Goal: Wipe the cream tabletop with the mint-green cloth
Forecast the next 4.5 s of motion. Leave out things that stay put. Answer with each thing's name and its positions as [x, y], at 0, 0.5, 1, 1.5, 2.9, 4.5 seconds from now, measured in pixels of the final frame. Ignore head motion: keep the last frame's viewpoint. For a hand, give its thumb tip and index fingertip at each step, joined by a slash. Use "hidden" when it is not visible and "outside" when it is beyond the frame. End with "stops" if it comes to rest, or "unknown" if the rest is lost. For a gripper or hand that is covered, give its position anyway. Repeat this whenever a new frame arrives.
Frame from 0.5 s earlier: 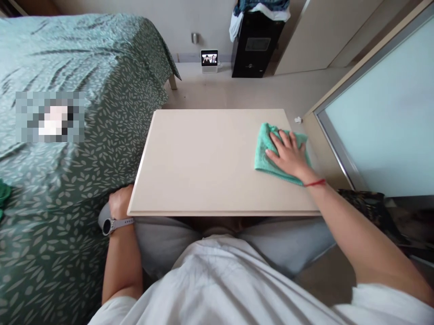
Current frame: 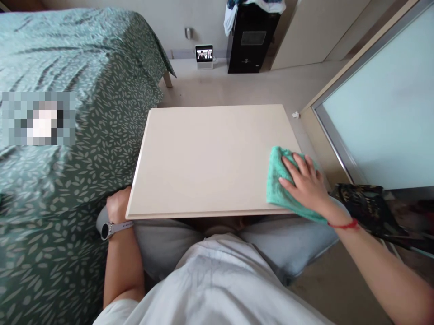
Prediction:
mint-green cloth: [297, 184] [262, 115] [166, 121] [157, 195] [208, 194] [232, 135]
left hand: [126, 197]/[132, 197] [137, 193]/[133, 197] [137, 193]/[133, 197] unknown
right hand: [279, 177]/[279, 157] [245, 104]/[254, 103] [145, 126]/[148, 114] [152, 212]/[130, 212] [201, 222]/[181, 211] [215, 139]/[208, 125]

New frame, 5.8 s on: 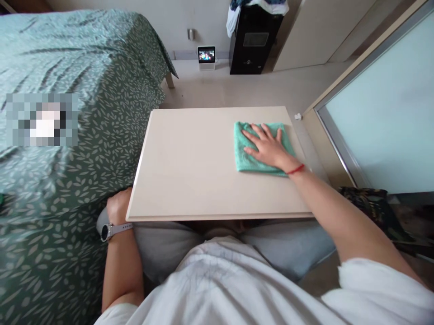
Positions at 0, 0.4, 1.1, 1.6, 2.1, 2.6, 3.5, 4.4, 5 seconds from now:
mint-green cloth: [264, 148] [258, 121] [282, 194] [267, 116] [289, 140] [303, 207] [149, 204] [264, 117] [297, 179]
left hand: [127, 200]/[133, 198] [126, 200]/[132, 198] [135, 198]/[134, 197] [127, 198]/[132, 198] [126, 199]/[133, 198] [138, 194]/[133, 198] [134, 197]/[133, 200] [136, 194]/[133, 198] [131, 197]/[133, 199]
right hand: [243, 147]/[240, 131] [240, 118]/[243, 105] [261, 196]/[251, 173] [252, 106]/[255, 102] [279, 135]/[286, 122] [293, 208]/[304, 181] [134, 219]/[124, 215] [252, 103]/[253, 104] [294, 169]/[301, 154]

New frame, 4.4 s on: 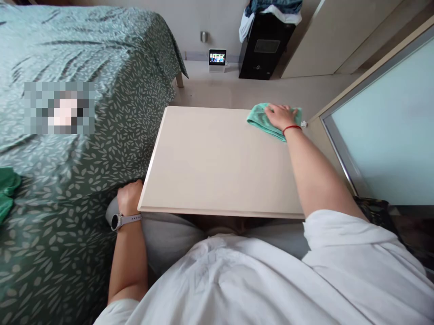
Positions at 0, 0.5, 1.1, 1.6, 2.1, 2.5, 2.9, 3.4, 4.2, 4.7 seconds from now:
mint-green cloth: [274, 120] [304, 183] [231, 200] [160, 177] [195, 117] [287, 127] [263, 132] [168, 157] [285, 154] [166, 163]
right hand: [264, 106]/[263, 108] [302, 172]/[309, 159] [211, 214]/[204, 192] [141, 183]/[135, 175] [182, 114]/[184, 104] [288, 118]/[297, 113] [250, 125]/[263, 116] [144, 166]/[142, 144] [268, 145]/[281, 135] [144, 173]/[143, 153]

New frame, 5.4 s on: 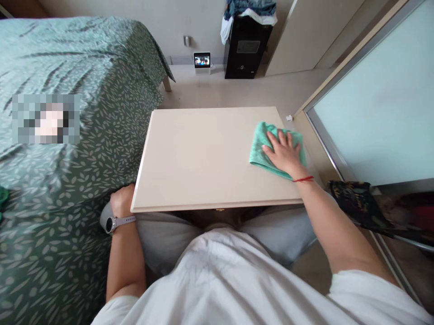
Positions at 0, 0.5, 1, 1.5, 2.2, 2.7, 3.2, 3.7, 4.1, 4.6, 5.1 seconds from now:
mint-green cloth: [278, 151] [204, 166] [166, 189] [283, 191] [229, 117] [165, 129] [241, 121] [259, 140] [167, 146] [232, 137] [282, 151]
right hand: [262, 146]/[266, 134] [184, 167]/[192, 148] [153, 214]/[141, 190] [264, 191]/[264, 170] [216, 109]/[222, 108] [148, 137]/[145, 127] [226, 121]/[226, 110] [242, 133]/[252, 123] [151, 154]/[150, 137] [216, 140]/[213, 127] [263, 143]/[273, 134]

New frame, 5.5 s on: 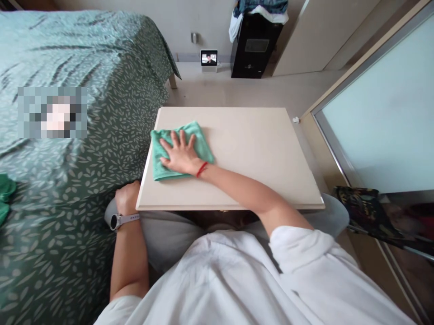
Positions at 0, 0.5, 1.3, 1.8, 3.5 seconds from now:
mint-green cloth: [180, 151] [192, 160] [274, 165] [158, 185] [164, 189]
right hand: [161, 159]/[162, 140] [178, 171]/[170, 154] [254, 157]/[265, 145] [138, 202]/[129, 185] [149, 205]/[139, 190]

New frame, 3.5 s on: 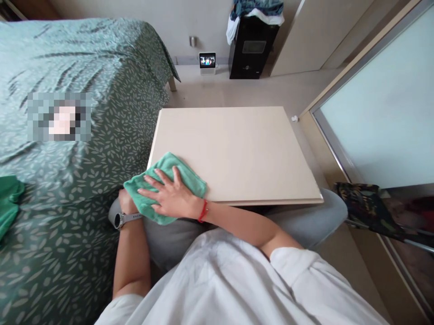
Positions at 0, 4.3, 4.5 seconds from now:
mint-green cloth: [166, 188] [175, 154] [166, 167]
right hand: [152, 204]/[141, 189] [157, 163]/[155, 144] [152, 178]/[143, 161]

